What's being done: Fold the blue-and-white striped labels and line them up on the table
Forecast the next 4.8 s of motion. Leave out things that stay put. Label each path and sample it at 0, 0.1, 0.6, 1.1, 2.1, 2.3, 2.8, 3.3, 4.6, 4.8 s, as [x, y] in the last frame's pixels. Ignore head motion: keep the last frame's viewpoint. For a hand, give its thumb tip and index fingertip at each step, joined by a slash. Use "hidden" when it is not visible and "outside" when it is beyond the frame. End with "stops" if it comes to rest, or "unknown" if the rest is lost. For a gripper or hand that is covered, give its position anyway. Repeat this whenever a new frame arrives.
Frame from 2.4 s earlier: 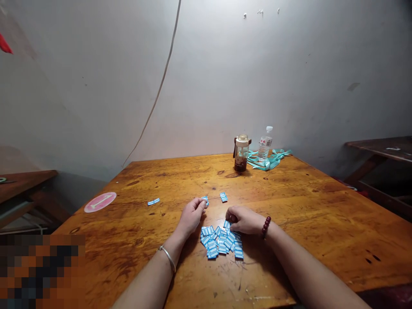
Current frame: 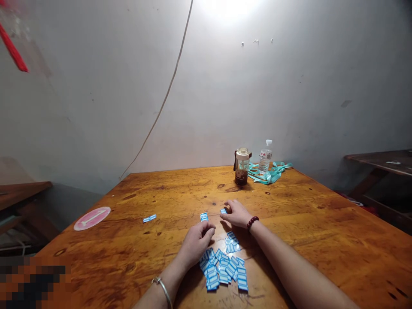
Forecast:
small stack of blue-and-white striped labels: [204, 217] [204, 217] [204, 217] [204, 217] [210, 221] [206, 219] [207, 220] [207, 221] [214, 223] [214, 225]
left hand: [214, 228]/[216, 232] [214, 229]/[216, 232] [215, 229]/[217, 231] [214, 228]/[216, 231] [210, 221]/[211, 223] [208, 220]/[208, 220] [210, 221]/[208, 221] [211, 223]/[209, 223] [213, 222]/[216, 223] [214, 223]/[216, 224]
right hand: [222, 215]/[225, 205] [222, 212]/[225, 204] [227, 209]/[228, 203] [237, 239]/[234, 235] [231, 254]/[229, 248] [245, 268]/[236, 256] [247, 261]/[243, 260] [228, 251]/[232, 246] [218, 223]/[222, 224] [220, 224]/[224, 230]

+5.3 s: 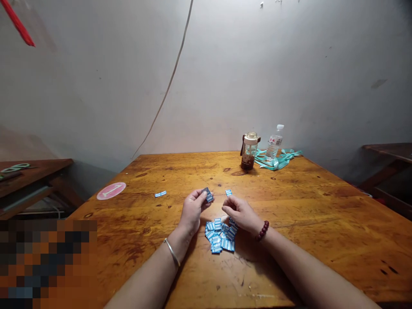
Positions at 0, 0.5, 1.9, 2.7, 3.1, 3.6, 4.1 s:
small stack of blue-and-white striped labels: [208, 196] [203, 194] [203, 197] [207, 196] [207, 197] [207, 197] [216, 205]
left hand: [208, 193]/[209, 193] [203, 191]/[204, 191] [204, 192]/[205, 192] [208, 195]/[209, 193] [209, 195]/[209, 193] [209, 196]/[209, 193] [218, 203]/[220, 201]
right hand: [224, 208]/[225, 211] [223, 224]/[222, 227] [239, 205]/[239, 208] [243, 217]/[241, 218] [236, 236]/[236, 231] [246, 224]/[244, 226] [238, 215]/[236, 216]

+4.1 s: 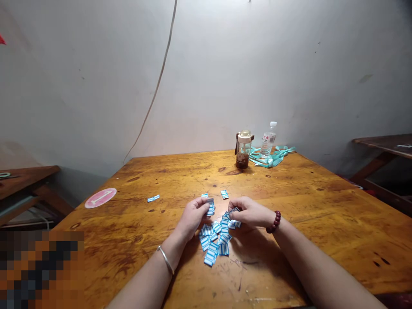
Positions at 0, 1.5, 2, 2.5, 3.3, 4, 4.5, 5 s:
small stack of blue-and-white striped labels: [210, 207] [215, 210] [218, 209] [215, 210] [218, 210] [217, 213] [216, 211] [216, 208]
left hand: [212, 204]/[214, 202] [219, 208]/[221, 210] [221, 210]/[223, 209] [216, 206]/[219, 207] [220, 209]/[221, 208] [219, 208]/[220, 208] [215, 204]/[217, 209] [214, 202]/[217, 203]
right hand: [233, 216]/[231, 217] [223, 209]/[221, 207] [224, 204]/[225, 207] [228, 203]/[228, 207] [225, 204]/[226, 207] [221, 207]/[221, 211] [221, 206]/[221, 210] [222, 202]/[224, 207]

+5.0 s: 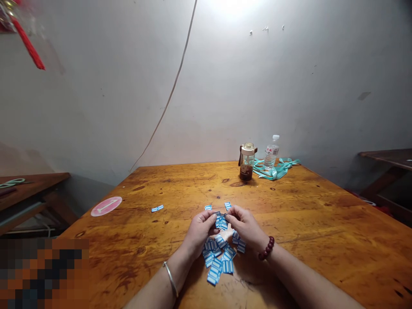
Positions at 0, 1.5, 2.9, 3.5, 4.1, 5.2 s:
small stack of blue-and-white striped labels: [221, 221] [224, 221] [211, 211] [211, 213] [213, 213] [222, 220]
left hand: [219, 215]/[221, 216] [223, 218]/[228, 221] [211, 210]/[213, 214] [212, 210]/[214, 213] [214, 212]/[215, 214] [221, 217]/[225, 220]
right hand: [227, 215]/[228, 221] [228, 217]/[228, 219] [227, 241]/[221, 242] [227, 249]/[221, 245] [225, 219]/[227, 225] [227, 215]/[227, 220]

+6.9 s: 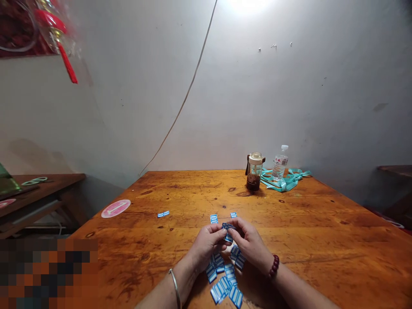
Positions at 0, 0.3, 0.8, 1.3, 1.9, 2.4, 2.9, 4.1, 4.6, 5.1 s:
small stack of blue-and-white striped labels: [228, 232] [228, 232] [226, 235] [226, 233] [228, 231] [225, 233] [230, 229] [235, 235] [248, 218] [249, 216]
left hand: [228, 231]/[230, 233] [223, 226]/[233, 230] [223, 227]/[232, 235] [224, 228]/[229, 234] [226, 228]/[231, 237] [223, 226]/[230, 237] [227, 229]/[233, 235] [235, 236]/[237, 250] [220, 221]/[222, 222] [212, 217]/[215, 216]
right hand: [230, 229]/[228, 229] [231, 227]/[230, 230] [229, 230]/[229, 234] [230, 229]/[224, 223] [229, 230]/[227, 234] [232, 229]/[225, 223] [233, 224]/[231, 230] [236, 230]/[238, 232] [251, 212]/[250, 216] [252, 211]/[250, 211]

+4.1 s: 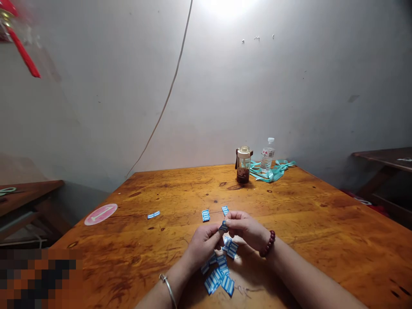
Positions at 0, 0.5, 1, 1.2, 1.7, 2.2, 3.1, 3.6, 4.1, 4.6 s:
small stack of blue-and-white striped labels: [224, 227] [239, 210] stops
blue-and-white striped label: hidden [227, 243] [227, 243] [227, 243] [227, 243] [227, 243] [228, 244] [232, 245] [229, 241] [227, 234]
left hand: [225, 229]/[227, 242] [210, 216]/[213, 216] [203, 213]/[206, 212] [204, 216]/[206, 213] [207, 218]/[207, 211] [206, 216]/[205, 208] [204, 216]/[205, 209] [208, 218]/[210, 213] [209, 219]/[212, 214] [213, 221]/[215, 219]
right hand: [225, 222]/[227, 224] [241, 205]/[241, 208] [242, 203]/[241, 203] [242, 203]/[240, 205] [242, 204]/[240, 204] [228, 214]/[223, 208] [232, 256]/[227, 239] [235, 242]/[234, 241] [232, 251]/[224, 235] [226, 234]/[227, 232]

